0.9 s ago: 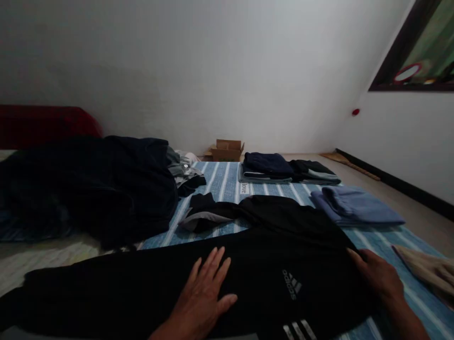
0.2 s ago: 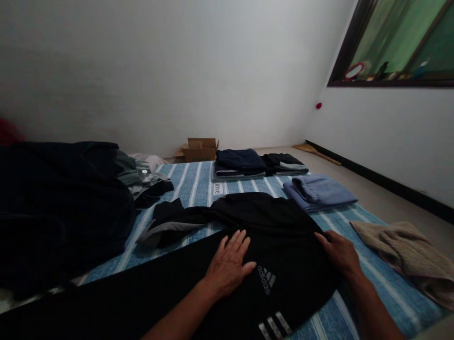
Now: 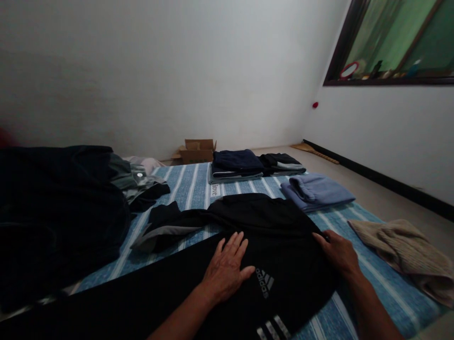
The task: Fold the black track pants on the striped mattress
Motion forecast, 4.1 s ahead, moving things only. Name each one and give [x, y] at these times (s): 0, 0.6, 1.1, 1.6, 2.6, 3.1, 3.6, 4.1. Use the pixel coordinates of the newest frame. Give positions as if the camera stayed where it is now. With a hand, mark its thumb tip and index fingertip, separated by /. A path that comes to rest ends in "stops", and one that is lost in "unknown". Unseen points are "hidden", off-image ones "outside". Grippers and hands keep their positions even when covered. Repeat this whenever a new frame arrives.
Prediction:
black track pants: [248, 281] [229, 268] [224, 270] [202, 278] [217, 263] [210, 257] [203, 258] [186, 271]
left hand: [252, 268]/[248, 242] [282, 294]/[274, 255] [292, 322]/[284, 272] [284, 293]/[289, 274] [177, 222]/[177, 219] [84, 178]/[84, 174] outside outside
right hand: [315, 234]/[319, 237] [314, 234]/[319, 237] [315, 236]/[319, 241] [268, 256]/[266, 250] [262, 256]/[261, 260] [249, 202]/[246, 193] [253, 196]/[254, 197] [251, 201]/[252, 203]

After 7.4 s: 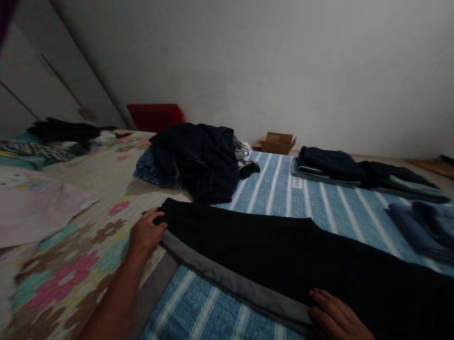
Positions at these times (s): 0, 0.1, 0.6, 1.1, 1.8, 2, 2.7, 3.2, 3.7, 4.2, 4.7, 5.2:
black track pants: [291, 264] [292, 263] [280, 250] [290, 247] [319, 250] [325, 250] [314, 242] [315, 242] [316, 243] [313, 242] [298, 241] [290, 241]
left hand: [164, 221]/[165, 216] [168, 216]/[165, 212] [301, 241]/[307, 237] [307, 212]/[306, 214] [311, 206]/[309, 209] [335, 229]/[336, 230] outside/[384, 310] [372, 315]/[374, 326] [360, 322]/[364, 327] [366, 337]/[357, 330] [363, 324]/[375, 314] [332, 281]/[339, 250]
right hand: [319, 323]/[311, 311] [319, 318]/[310, 309] [335, 307]/[321, 297] [376, 323]/[354, 312] [402, 329]/[379, 311] outside/[431, 311] outside outside outside outside [403, 300]/[416, 278] [372, 292]/[378, 264]

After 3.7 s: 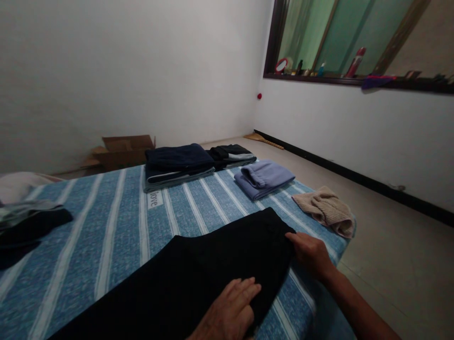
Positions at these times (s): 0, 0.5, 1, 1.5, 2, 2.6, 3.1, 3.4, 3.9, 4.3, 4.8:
black track pants: [195, 281] [192, 283] [171, 306] [156, 325] [155, 322] [165, 307] [158, 314] [157, 318] outside outside outside
left hand: [248, 327]/[251, 328] [254, 339]/outside [248, 330]/[252, 305] [219, 313]/[216, 266] [235, 286]/[234, 253] [240, 270]/[241, 244] [239, 289]/[230, 248] [238, 296]/[228, 249] [228, 297]/[214, 251] [218, 294]/[206, 255] [208, 294]/[200, 260]
right hand: [296, 242]/[284, 238] [302, 249]/[288, 242] [263, 259]/[261, 236] [247, 280]/[242, 251] [244, 285]/[238, 255] unknown

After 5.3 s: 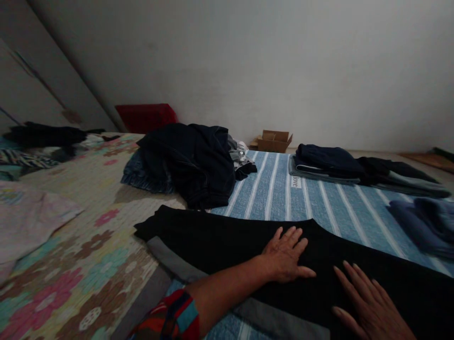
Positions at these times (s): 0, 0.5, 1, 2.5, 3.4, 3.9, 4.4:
black track pants: [287, 269] [290, 272] [289, 268] [280, 264] [278, 260] stops
left hand: [319, 275]/[308, 241] [296, 280]/[287, 244] unknown
right hand: [334, 309]/[334, 271] [312, 300]/[313, 263] [293, 255]/[299, 231] [295, 258]/[299, 234] [296, 259]/[296, 238] [296, 258]/[298, 235] [295, 258]/[298, 234]

